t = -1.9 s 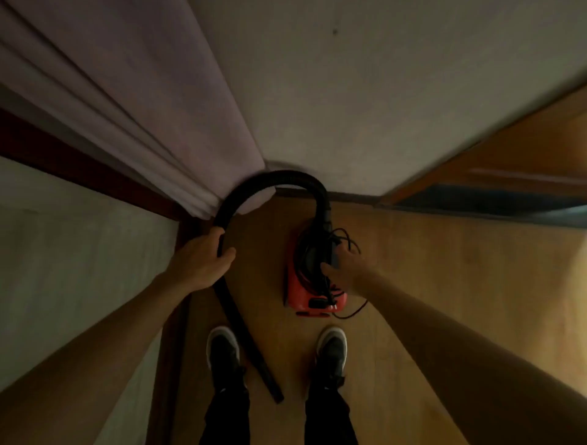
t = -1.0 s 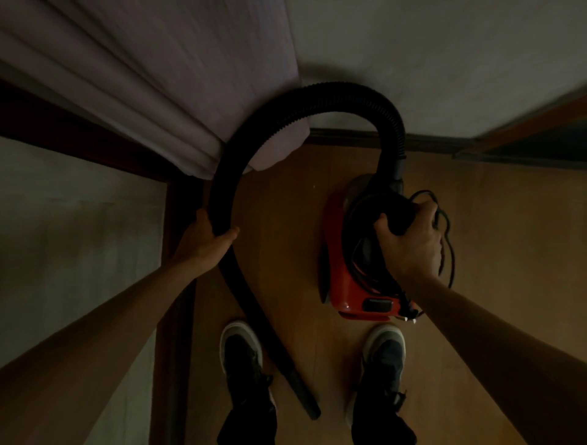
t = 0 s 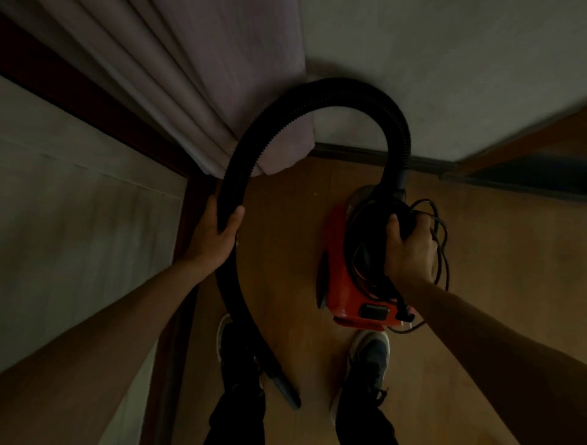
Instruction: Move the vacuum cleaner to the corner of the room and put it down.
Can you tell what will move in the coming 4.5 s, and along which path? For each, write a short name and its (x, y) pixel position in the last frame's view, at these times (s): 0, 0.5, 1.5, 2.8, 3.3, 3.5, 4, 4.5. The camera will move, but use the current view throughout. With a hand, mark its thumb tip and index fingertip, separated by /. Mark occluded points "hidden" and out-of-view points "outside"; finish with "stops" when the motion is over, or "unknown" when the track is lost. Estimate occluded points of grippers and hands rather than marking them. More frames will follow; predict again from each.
red and black vacuum cleaner: (367, 263) (538, 330) hidden hidden hidden hidden hidden hidden
black ribbed vacuum hose: (234, 184) (210, 141) hidden hidden hidden hidden hidden hidden
black power plug with cord: (404, 313) outside hidden hidden hidden hidden hidden hidden
left hand: (242, 204)/(235, 201) (252, 201)/(205, 144) unknown
right hand: (395, 214)/(403, 220) outside unknown

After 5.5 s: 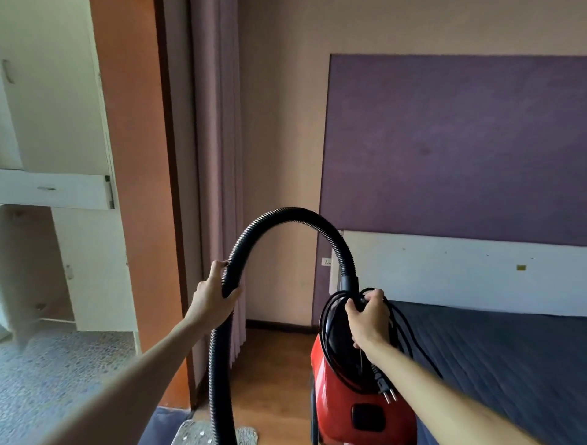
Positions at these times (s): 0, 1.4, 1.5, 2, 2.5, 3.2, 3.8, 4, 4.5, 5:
red and black vacuum cleaner: (360, 376) (321, 268) (320, 265) (309, 252) (295, 247) (275, 257) (269, 290) (270, 304) (269, 337) (267, 356)
black ribbed vacuum hose: (231, 275) (259, 218) (260, 217) (261, 213) (252, 213) (242, 231) (237, 274) (236, 294) (235, 333) (235, 360)
black power plug with cord: (384, 385) (336, 268) (333, 264) (320, 250) (304, 242) (285, 249) (281, 277) (281, 291) (280, 325) (278, 344)
left hand: (238, 289)/(229, 269) (260, 230)/(253, 222) (260, 229)/(254, 222) (257, 227)/(253, 221) (247, 226)/(242, 219) (237, 248)/(228, 243) (242, 292)/(233, 291) (244, 310)/(234, 311) (243, 346)/(231, 348) (246, 371)/(234, 375)
right hand: (352, 298)/(364, 300) (315, 233)/(319, 233) (313, 232)/(317, 231) (302, 225)/(306, 224) (286, 223)/(290, 222) (265, 239)/(267, 238) (256, 275)/(258, 273) (257, 290)/(258, 289) (256, 324)/(257, 321) (255, 343)/(256, 341)

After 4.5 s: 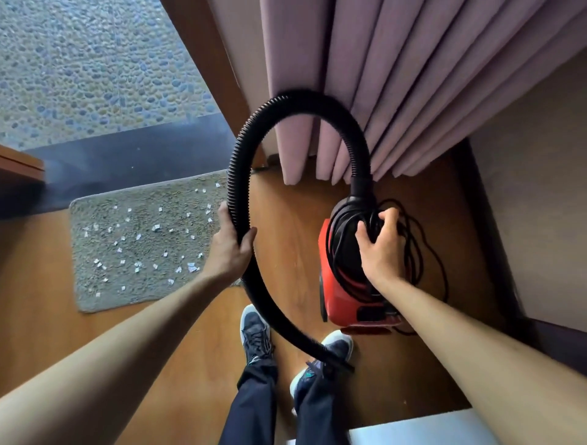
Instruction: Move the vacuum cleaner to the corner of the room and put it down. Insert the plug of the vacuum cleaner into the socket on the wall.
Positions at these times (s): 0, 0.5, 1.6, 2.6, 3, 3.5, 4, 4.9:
red and black vacuum cleaner: (358, 268) (339, 261) (330, 250) (357, 270) stops
black ribbed vacuum hose: (238, 193) (252, 214) (259, 208) (254, 193) (291, 181) stops
black power plug with cord: (390, 310) (366, 294) (356, 287) stops
left hand: (253, 228)/(232, 199) (262, 245)/(247, 224) (267, 233)/(255, 219) (273, 212)/(246, 184) (285, 197)/(267, 166) (335, 139)/(305, 77) unknown
right hand: (361, 221)/(376, 221) (343, 228)/(355, 228) (337, 226)/(347, 228) (340, 236)/(353, 222) (351, 200)/(366, 178) (431, 112)/(466, 35) unknown

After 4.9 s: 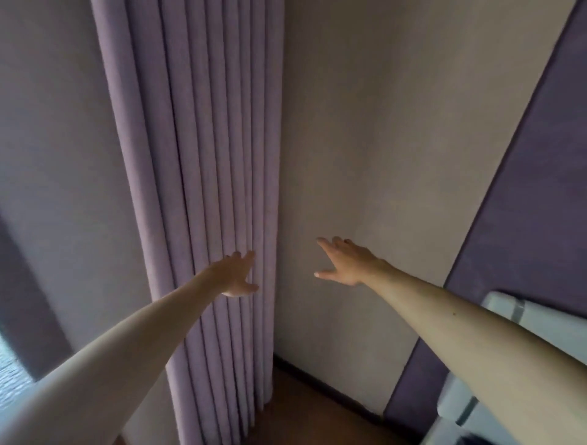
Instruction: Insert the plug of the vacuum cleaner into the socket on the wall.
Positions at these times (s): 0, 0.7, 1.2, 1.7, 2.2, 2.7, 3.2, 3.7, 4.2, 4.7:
left hand: (258, 288)/(254, 250) (325, 307)/(316, 267) (332, 337)/(326, 297) (305, 385)/(306, 349) outside/(283, 415) outside outside outside outside outside
right hand: (315, 273)/(318, 237) (396, 318)/(401, 284) (401, 361)/(405, 325) (366, 413)/(378, 384) outside outside outside outside outside outside

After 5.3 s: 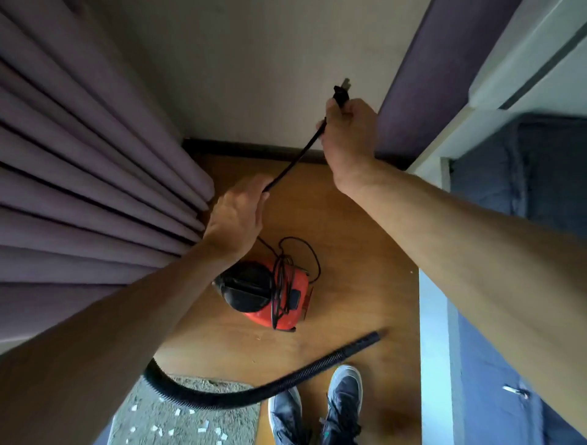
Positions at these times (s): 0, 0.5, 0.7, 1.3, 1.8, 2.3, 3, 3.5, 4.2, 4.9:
black power plug with cord: (341, 94) hidden hidden hidden hidden outside outside outside outside outside
left hand: (267, 189)/(273, 181) outside unknown

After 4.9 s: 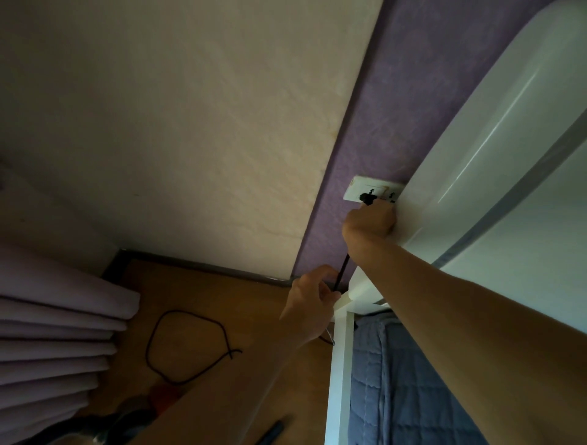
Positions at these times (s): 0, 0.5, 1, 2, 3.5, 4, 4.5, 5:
left hand: (338, 289)/(339, 279) (308, 266)/(296, 244) (190, 226)/(175, 159) unknown
right hand: (363, 211)/(368, 210) (341, 221)/(371, 191) (308, 255)/(343, 178) unknown

